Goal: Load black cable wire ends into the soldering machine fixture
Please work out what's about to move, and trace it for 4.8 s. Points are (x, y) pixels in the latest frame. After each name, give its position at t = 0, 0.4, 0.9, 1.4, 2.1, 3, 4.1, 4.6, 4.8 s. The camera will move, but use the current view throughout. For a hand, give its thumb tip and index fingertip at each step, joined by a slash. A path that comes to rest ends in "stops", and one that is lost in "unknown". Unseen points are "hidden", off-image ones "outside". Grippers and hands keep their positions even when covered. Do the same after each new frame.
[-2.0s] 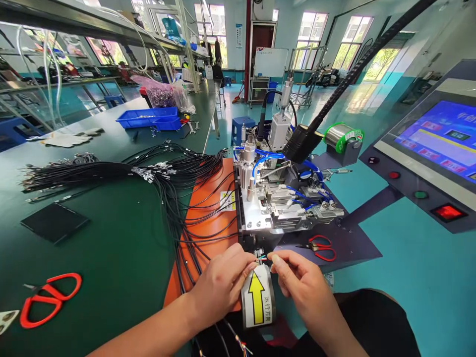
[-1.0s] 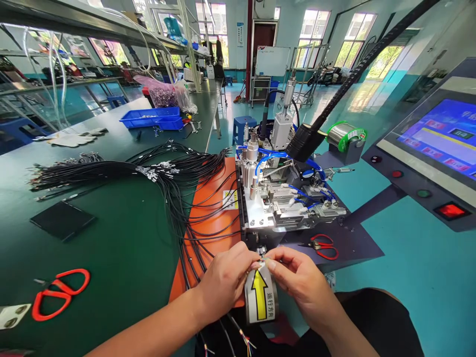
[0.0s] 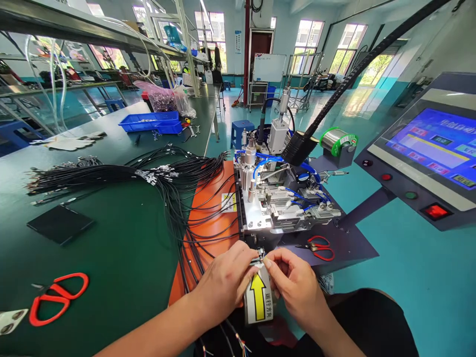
left hand: (255, 268)/(260, 263) (256, 267)/(261, 268) (258, 267)/(262, 265) (256, 267)/(263, 266) (255, 267)/(263, 265) (254, 265)/(263, 264) (251, 261)/(261, 259) (245, 257)/(258, 255) (244, 257)/(257, 255)
right hand: (267, 259)/(265, 269) (268, 262)/(264, 266) (271, 253)/(266, 261) (267, 259)/(265, 264) (268, 259)/(266, 270) (270, 252)/(270, 266) (270, 250)/(267, 261) (267, 244)/(264, 256) (267, 243)/(264, 254)

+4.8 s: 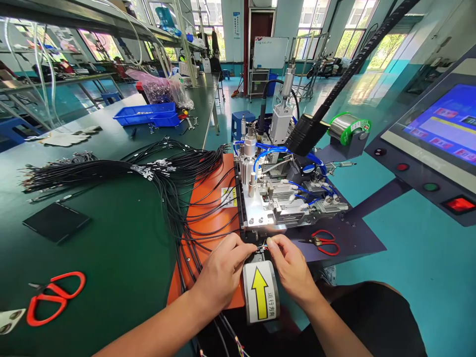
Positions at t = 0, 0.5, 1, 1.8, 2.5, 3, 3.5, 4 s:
left hand: (245, 254)/(258, 252) (244, 254)/(258, 251) (244, 253)/(257, 251) (247, 254)/(257, 253) (247, 255)/(258, 254) (246, 256)/(258, 254) (246, 255)/(258, 255) (243, 254)/(246, 258)

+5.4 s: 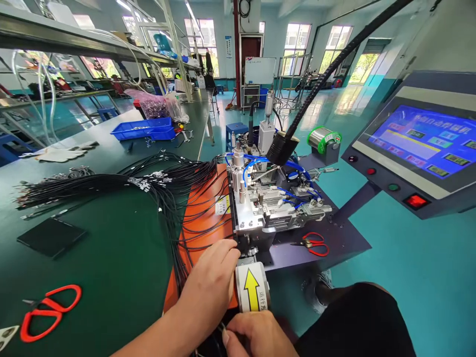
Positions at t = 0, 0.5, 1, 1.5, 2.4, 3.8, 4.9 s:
black cable with stripped colored wire ends: (222, 327) (251, 279) (257, 261) stops
left hand: (226, 267)/(241, 265) (248, 284)/(256, 283) (253, 268)/(258, 268) (252, 267)/(255, 267) (250, 265)/(251, 271) stops
right hand: (232, 342)/(243, 355) (254, 282)/(256, 303) (278, 268)/(276, 267) (270, 269)/(263, 265) (270, 270)/(264, 261) (259, 271)/(252, 268) (265, 258)/(259, 262)

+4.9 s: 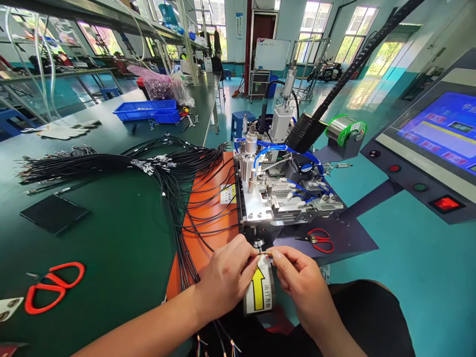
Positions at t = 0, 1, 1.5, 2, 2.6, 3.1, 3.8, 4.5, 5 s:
right hand: (274, 251)/(265, 254) (272, 251)/(266, 252) (268, 259)/(261, 259) (269, 257)/(269, 252) (269, 237)/(268, 247) (262, 251)/(261, 256) (264, 253)/(263, 258) (272, 253)/(267, 246) (269, 250)/(264, 246)

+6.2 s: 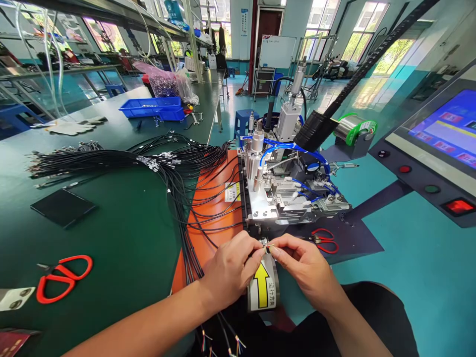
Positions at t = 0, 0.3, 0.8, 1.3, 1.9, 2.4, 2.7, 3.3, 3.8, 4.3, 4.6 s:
left hand: (262, 252)/(262, 255) (262, 252)/(263, 255) (259, 249)/(258, 254) (258, 250)/(259, 255) (262, 251)/(267, 252) (261, 251)/(267, 251) (258, 250)/(265, 250) (248, 247)/(260, 241) stops
right hand: (271, 247)/(267, 250) (272, 247)/(268, 251) (266, 247)/(262, 249) (267, 246)/(264, 252) (275, 242)/(277, 253) (282, 240)/(280, 252) (279, 239)/(277, 249) (271, 235)/(270, 243) stops

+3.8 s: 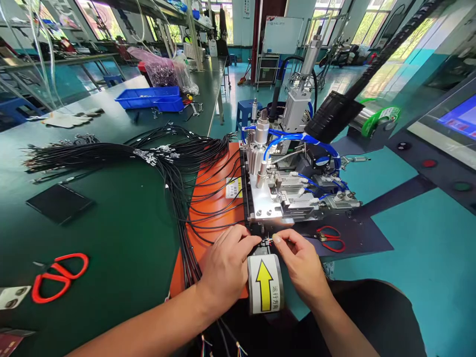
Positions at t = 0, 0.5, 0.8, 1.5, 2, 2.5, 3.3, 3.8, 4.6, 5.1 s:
left hand: (249, 248)/(261, 243) (249, 248)/(261, 242) (249, 248)/(261, 243) (254, 249)/(263, 245) (255, 250)/(262, 246) (254, 249)/(263, 247) (256, 247)/(264, 245) (256, 248)/(264, 244) (254, 248)/(263, 245) (246, 248)/(252, 249)

